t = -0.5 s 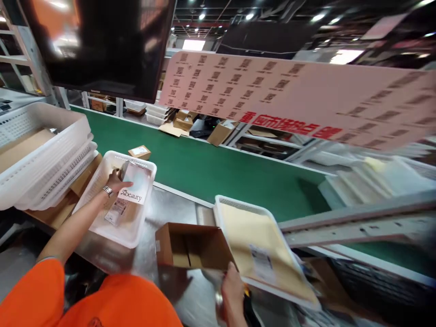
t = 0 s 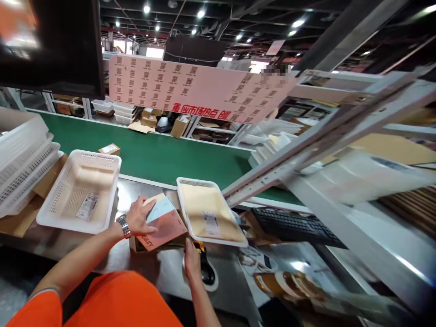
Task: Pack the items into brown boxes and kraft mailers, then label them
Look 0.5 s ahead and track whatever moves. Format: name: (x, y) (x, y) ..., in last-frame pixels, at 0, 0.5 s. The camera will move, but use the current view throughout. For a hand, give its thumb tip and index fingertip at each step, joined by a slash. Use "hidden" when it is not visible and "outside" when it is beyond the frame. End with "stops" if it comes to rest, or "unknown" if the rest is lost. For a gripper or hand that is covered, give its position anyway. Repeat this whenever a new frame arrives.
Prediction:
white and blue beauty product box: (160, 223) (164, 238)
left hand: (156, 233)/(157, 201) (152, 250)/(165, 227)

